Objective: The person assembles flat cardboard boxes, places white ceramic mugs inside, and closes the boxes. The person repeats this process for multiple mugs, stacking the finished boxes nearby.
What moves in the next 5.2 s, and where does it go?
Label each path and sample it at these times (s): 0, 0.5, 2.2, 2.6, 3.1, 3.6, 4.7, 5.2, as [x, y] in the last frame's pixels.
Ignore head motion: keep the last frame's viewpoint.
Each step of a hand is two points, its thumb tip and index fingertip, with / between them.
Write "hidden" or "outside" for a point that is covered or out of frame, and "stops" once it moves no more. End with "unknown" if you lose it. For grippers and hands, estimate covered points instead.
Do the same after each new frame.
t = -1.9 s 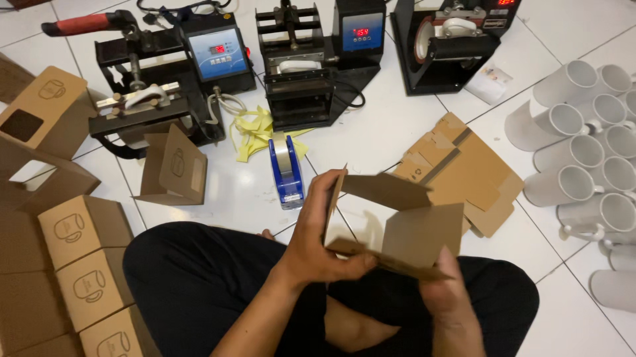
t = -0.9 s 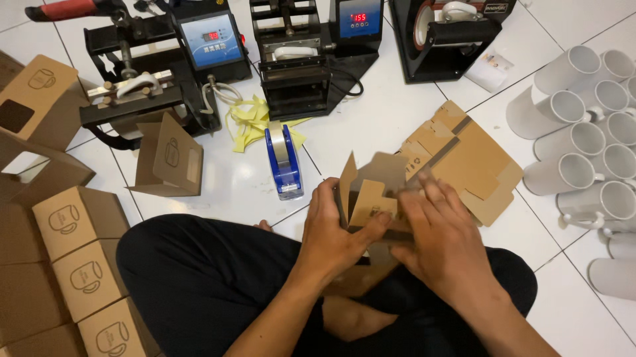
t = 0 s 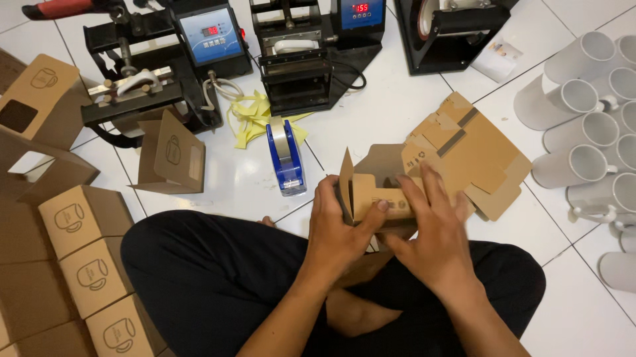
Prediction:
brown cardboard mug box: [383, 198] [386, 215] [404, 243] [399, 252] [396, 235] [420, 184] [401, 203] [386, 216]
left hand: [385, 210]/[349, 189] [389, 219]/[356, 197] [372, 271]/[358, 191] [391, 315]/[383, 211] [364, 229]/[368, 179] [357, 228]/[339, 200] [376, 246]/[379, 201] [363, 242]/[378, 220]
right hand: [389, 241]/[398, 184] [410, 248]/[409, 191] [526, 248]/[518, 204] [423, 242]/[425, 217] [429, 247]/[409, 215] [447, 188]/[464, 177] [405, 233]/[437, 177] [414, 230]/[427, 182]

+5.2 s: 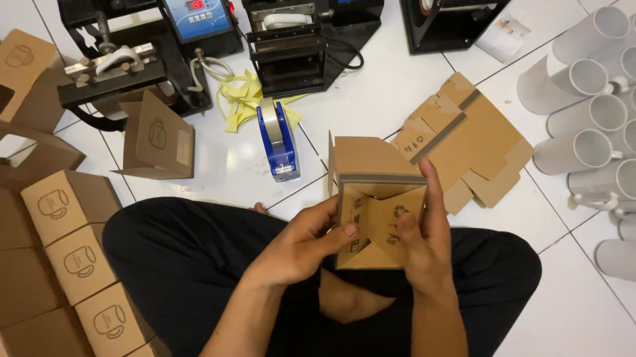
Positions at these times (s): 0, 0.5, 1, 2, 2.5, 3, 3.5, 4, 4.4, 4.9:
brown cardboard mug box: [380, 203] [310, 178] [245, 139] [199, 114] [205, 114] [208, 124] [243, 146] [337, 165] [361, 169] [369, 168]
blue tape dispenser: [277, 140] [277, 140] [277, 139] [275, 137] [270, 151] [265, 141] stops
strip of clear tape: hidden hidden hidden hidden hidden hidden [335, 187] [399, 233] [394, 234] [394, 226]
left hand: [355, 231]/[371, 208] [287, 227]/[303, 196] [230, 161]/[244, 137] [200, 132]/[207, 112] [203, 134]/[210, 112] [200, 143]/[204, 117] [233, 177]/[240, 147] [350, 199]/[357, 184] [374, 216]/[381, 197] [388, 236]/[394, 210]
right hand: [408, 219]/[424, 168] [322, 205]/[356, 148] [294, 132]/[300, 116] [286, 168]/[291, 174] [277, 175]/[284, 179] [291, 177]/[293, 175] [348, 207]/[347, 196] [407, 241]/[447, 198] [403, 241]/[441, 201] [397, 229]/[433, 191]

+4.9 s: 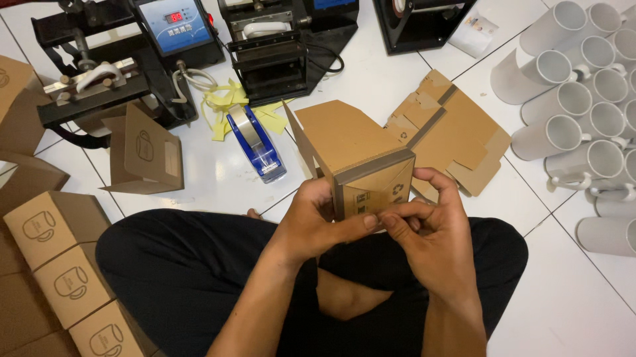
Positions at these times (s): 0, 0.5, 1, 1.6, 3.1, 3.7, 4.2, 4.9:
brown cardboard mug box: [353, 164] [340, 161] [329, 163] [332, 173] [305, 167] [334, 188] [325, 162] [325, 162]
brown cardboard mug box: [452, 134] [452, 134] [452, 134] [452, 134] [452, 134] [452, 134] [452, 134] [440, 144]
left hand: [375, 226]/[380, 202] [385, 220]/[383, 187] [380, 214]/[379, 185] [375, 212]/[376, 189] [327, 173]/[329, 164] [332, 237]/[333, 210] [304, 214]/[286, 189] [291, 209]/[277, 190]
right hand: [384, 220]/[415, 181] [379, 219]/[409, 182] [381, 216]/[407, 179] [386, 219]/[410, 176] [340, 207]/[368, 151] [392, 229]/[376, 204] [346, 240]/[376, 176] [454, 194]/[476, 164]

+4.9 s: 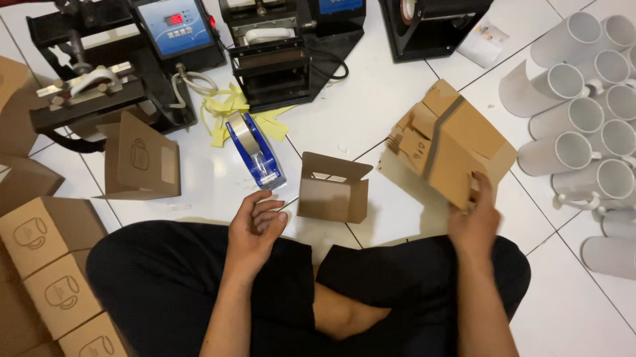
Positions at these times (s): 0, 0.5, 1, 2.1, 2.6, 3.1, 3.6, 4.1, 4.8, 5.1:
brown cardboard mug box: [442, 154] [412, 198] [327, 324] [361, 303] [379, 241] [370, 243] [351, 248] [345, 257] [346, 270] [321, 272]
left hand: [286, 222]/[272, 201] [351, 265]/[331, 189] [280, 345]/[330, 222] [336, 296]/[333, 207] [385, 295]/[333, 189] [373, 263]/[329, 196] [370, 262]/[324, 202] [371, 254]/[317, 198] [381, 291]/[340, 220] [342, 270]/[316, 217]

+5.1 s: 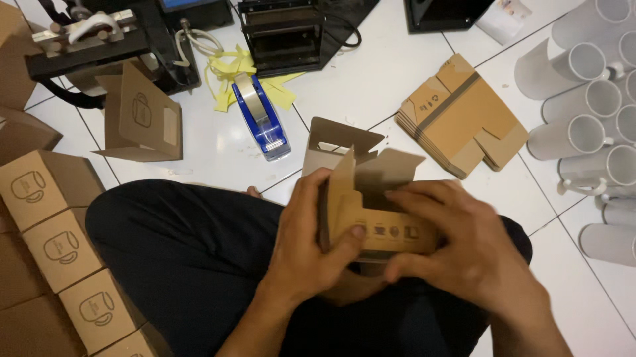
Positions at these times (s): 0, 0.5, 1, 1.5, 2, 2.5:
brown cardboard mug box: [378, 210] [374, 203] [349, 195] [373, 216] [379, 212] [388, 209]
left hand: [363, 235]/[338, 180] [351, 232]/[328, 175] [322, 237]/[299, 167] [342, 264]/[324, 188] [358, 266]/[349, 190] [363, 232]/[355, 157]
right hand: [380, 282]/[389, 204] [377, 259]/[367, 226] [454, 274]/[467, 235] [387, 247]/[399, 180] [438, 242]/[415, 186] [401, 215]/[420, 188]

